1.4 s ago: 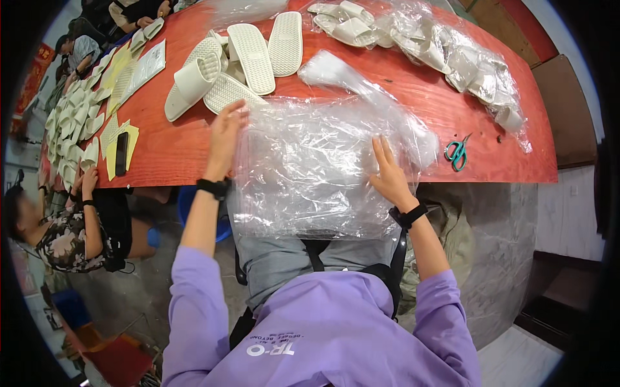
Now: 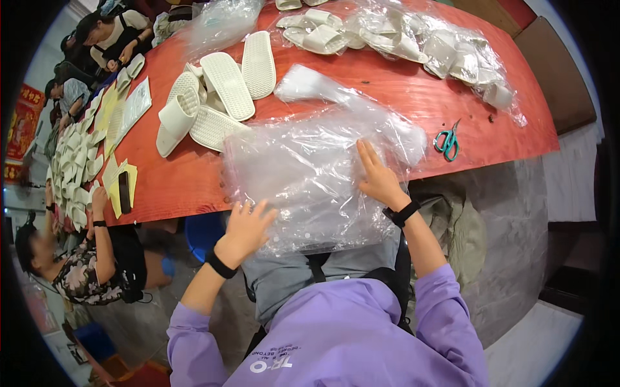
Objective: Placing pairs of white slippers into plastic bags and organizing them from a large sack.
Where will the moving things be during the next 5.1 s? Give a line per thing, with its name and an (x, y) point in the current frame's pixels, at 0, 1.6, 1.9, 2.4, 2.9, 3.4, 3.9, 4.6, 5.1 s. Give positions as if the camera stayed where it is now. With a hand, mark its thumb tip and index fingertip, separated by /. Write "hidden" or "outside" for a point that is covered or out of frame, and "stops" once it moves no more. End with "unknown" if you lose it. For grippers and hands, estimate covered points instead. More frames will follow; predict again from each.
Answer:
clear plastic bag: (392, 35) (390, 41) (387, 46) (184, 25) (165, 94) (140, 87) (129, 62) (171, 15) (202, 182)
white slipper: (392, 44) (393, 61) (400, 68) (219, 18) (180, 143) (161, 130) (179, 151) stops
white slipper: (399, 26) (390, 33) (385, 35) (190, 1) (174, 107) (145, 109) (135, 85) (157, 127) (157, 127)
left hand: (274, 232)/(276, 211) (337, 201)/(340, 172) (341, 200)/(345, 169) (344, 193)/(345, 164) (347, 193)/(347, 164) (345, 192)/(346, 164) (350, 191)/(353, 163) (344, 191)/(346, 164) (336, 191)/(340, 160)
right hand: (368, 183)/(363, 142) (427, 71)/(422, 67) (445, 69)/(437, 59) outside (177, 62)/(183, 46) (106, 42)/(104, 36) (110, 32)/(109, 33) outside (159, 271)/(96, 229)

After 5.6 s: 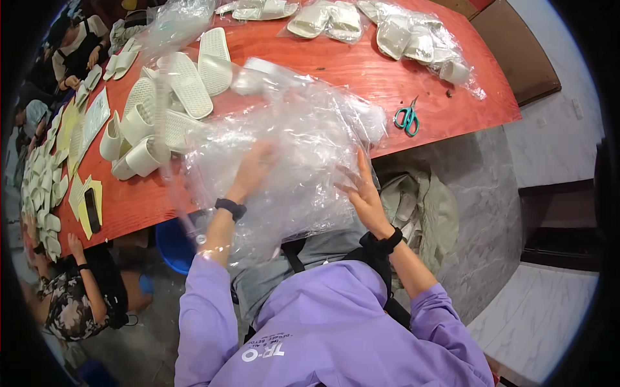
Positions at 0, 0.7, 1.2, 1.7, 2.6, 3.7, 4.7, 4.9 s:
clear plastic bag: (262, 160) (268, 189) (266, 172) (271, 179) stops
left hand: (277, 158)/(278, 142) (272, 154)/(277, 138) (270, 151)/(270, 135) (294, 163)/(292, 137) (340, 215)/(349, 174) (274, 162)/(274, 154) (261, 165)/(264, 154) (261, 165)/(262, 154)
right hand: (350, 194)/(359, 149) (347, 197)/(331, 174) (336, 189)/(342, 154) (310, 186)/(296, 154) (295, 158)/(296, 121) (286, 157)/(291, 121) (357, 245)/(363, 244) (377, 233)/(379, 235)

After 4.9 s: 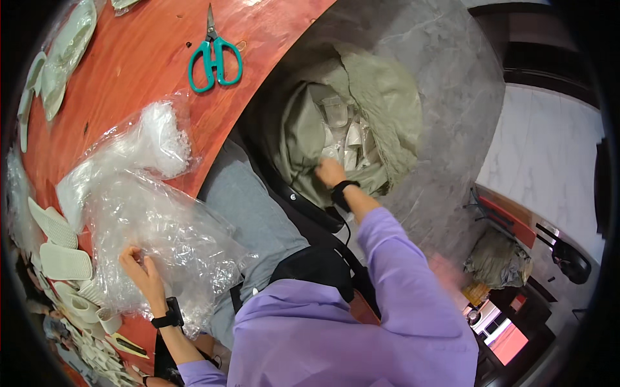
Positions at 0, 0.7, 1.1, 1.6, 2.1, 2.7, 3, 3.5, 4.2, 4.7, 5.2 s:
large green woven sack: (347, 126) (338, 108) (340, 102) (340, 102) (340, 102) (340, 102) (340, 102) (340, 102) (340, 102) (344, 110) (335, 105)
bagged pair of white slippers: hidden hidden hidden hidden hidden hidden (388, 100) (392, 70) (102, 89) stops
left hand: (145, 260)/(137, 250) (145, 258)/(137, 249) (143, 263)/(135, 254) (143, 265)/(134, 254) (144, 268)/(136, 256) (157, 266)/(147, 257) (157, 260)/(147, 251) (155, 255)/(146, 249) (148, 259)/(141, 250) (145, 268)/(138, 258) (142, 268)/(133, 263)
right hand: (318, 169)/(323, 166) (265, 153)/(272, 139) (374, 203)/(375, 198) (346, 129)/(341, 125) (310, 133)/(321, 117) (331, 134)/(333, 128) (336, 118)/(337, 115) (441, 108)/(439, 95) (340, 121)/(339, 120) (321, 169)/(325, 164) (323, 153)/(355, 155)

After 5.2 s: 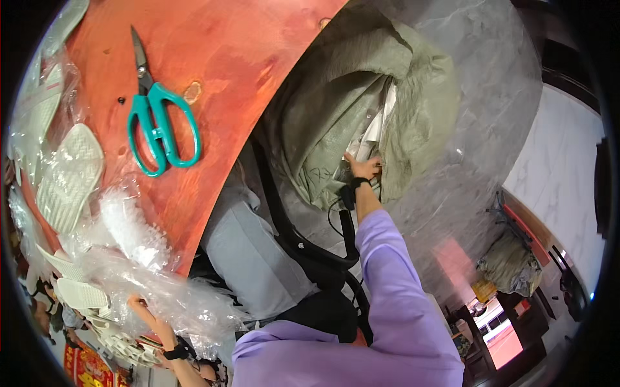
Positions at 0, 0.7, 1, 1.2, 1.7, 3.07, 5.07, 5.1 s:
bagged pair of white slippers: (372, 131) (372, 138) (376, 194) (373, 273) hidden (45, 261) stops
left hand: (151, 303)/(142, 297) (152, 301)/(146, 296) (154, 296)/(147, 291) (154, 293)/(146, 288) (159, 289)/(150, 288) (156, 300)/(149, 295) (159, 287)/(150, 285) (159, 287)/(150, 285)
right hand: (343, 156)/(379, 159) (378, 169)/(385, 168) (395, 186)/(405, 188) (429, 214)/(440, 212) unknown

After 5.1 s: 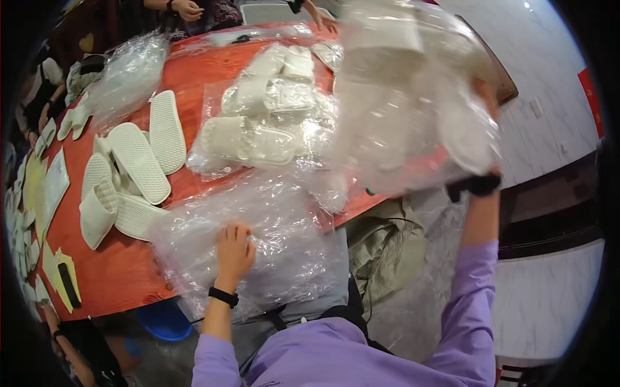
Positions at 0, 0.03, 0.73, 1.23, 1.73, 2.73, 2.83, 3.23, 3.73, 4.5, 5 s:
large green woven sack: (383, 250) (383, 250) (383, 250) (383, 250) (371, 244) (442, 275) (454, 270) (507, 216) (252, 135) (251, 154) (258, 133)
bunch of bagged white slippers: (412, 97) (389, 85) (310, 135) stops
left hand: (247, 242)/(245, 234) (247, 243)/(245, 234) (242, 241)/(242, 231) (225, 248)/(224, 238) (228, 246)/(228, 236) (243, 240)/(242, 231) (243, 241)/(241, 231) (271, 243)/(257, 212) (254, 243)/(240, 231) (236, 261)/(231, 246) (252, 244)/(243, 229)
right hand: (462, 99)/(449, 91) (443, 86)/(430, 81) (421, 228)/(418, 221) (340, 272)/(350, 272) (355, 266)/(353, 271) (529, 271)/(526, 266) (554, 269)/(552, 259) unknown

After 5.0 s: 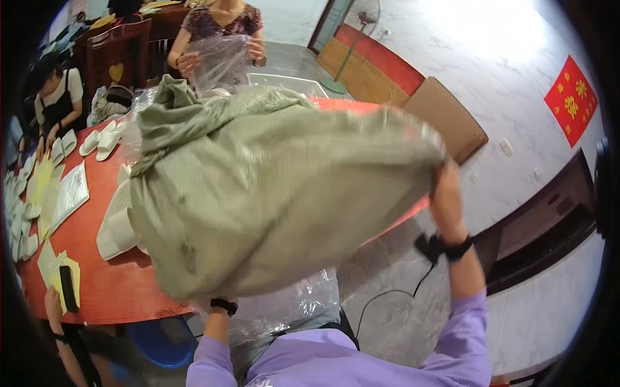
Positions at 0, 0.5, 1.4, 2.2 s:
large green woven sack: (271, 189) (322, 111) (268, 168) hidden
left hand: (260, 278)/(252, 266) (272, 260)/(260, 241) (260, 272)/(250, 257) (263, 258)/(248, 238)

